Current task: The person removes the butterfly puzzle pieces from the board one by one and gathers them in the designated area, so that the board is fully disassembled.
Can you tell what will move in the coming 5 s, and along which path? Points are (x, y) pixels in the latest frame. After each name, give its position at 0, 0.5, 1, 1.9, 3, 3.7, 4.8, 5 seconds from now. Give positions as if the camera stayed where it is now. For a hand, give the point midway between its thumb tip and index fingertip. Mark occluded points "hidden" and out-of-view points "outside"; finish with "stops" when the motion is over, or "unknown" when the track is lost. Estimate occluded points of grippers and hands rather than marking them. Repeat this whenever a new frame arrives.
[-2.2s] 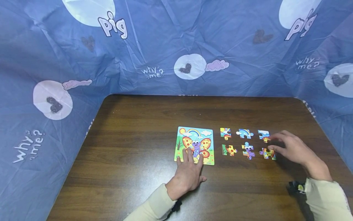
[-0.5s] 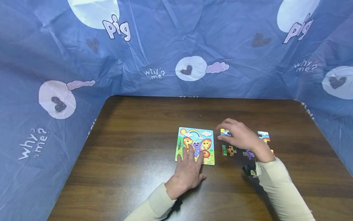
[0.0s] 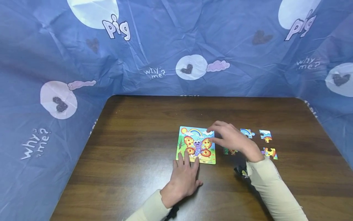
green corner puzzle piece with left wing tip: (184, 152) (184, 152) (184, 152) (184, 153) (185, 151) (187, 147) (217, 141) (222, 143)
left hand: (198, 167) (204, 172) stops
right hand: (205, 136) (192, 141) (186, 147) (182, 148) (184, 146) (187, 142) (215, 135) (220, 136)

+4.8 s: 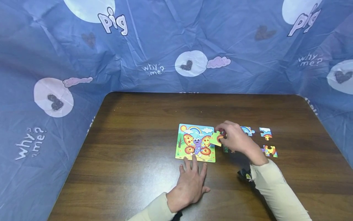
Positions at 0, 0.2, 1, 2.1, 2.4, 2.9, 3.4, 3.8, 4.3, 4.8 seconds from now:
green corner puzzle piece with left wing tip: (217, 139) (222, 141) (235, 154) (232, 167) stops
right hand: (214, 133) (219, 134) (230, 147) (226, 159) (226, 159) (226, 159) (230, 144) (219, 134) (203, 137) (196, 140)

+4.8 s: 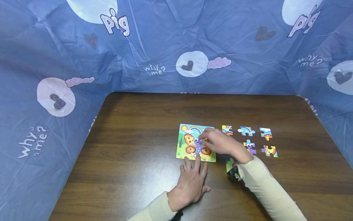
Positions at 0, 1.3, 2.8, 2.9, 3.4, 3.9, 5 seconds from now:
puzzle piece with purple butterfly belly: (196, 152) (196, 151) (196, 152) (196, 152) (195, 152) (195, 150) (206, 145)
right hand: (197, 140) (192, 149) (192, 152) (192, 152) (191, 150) (193, 150) (203, 145)

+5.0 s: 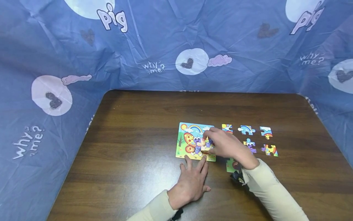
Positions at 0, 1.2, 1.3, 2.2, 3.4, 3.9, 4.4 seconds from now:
puzzle piece with purple butterfly belly: (206, 144) (246, 153) (250, 155) (256, 168) (255, 168) (258, 169) (258, 169)
right hand: (203, 145) (240, 152) (243, 154) (247, 167) (246, 168) (246, 161) (228, 148)

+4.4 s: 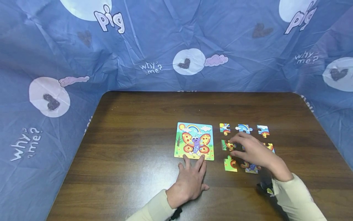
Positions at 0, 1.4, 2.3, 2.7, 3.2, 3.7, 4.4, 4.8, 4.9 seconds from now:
corner puzzle piece with red-orange right wing tip: (206, 151) (206, 151) (206, 150) (205, 150) (205, 149) (225, 149) (258, 156) (275, 164) (276, 165)
right hand: (226, 146) (201, 152) (202, 151) (200, 148) (203, 147) (219, 148) (249, 155) (264, 162) (266, 164)

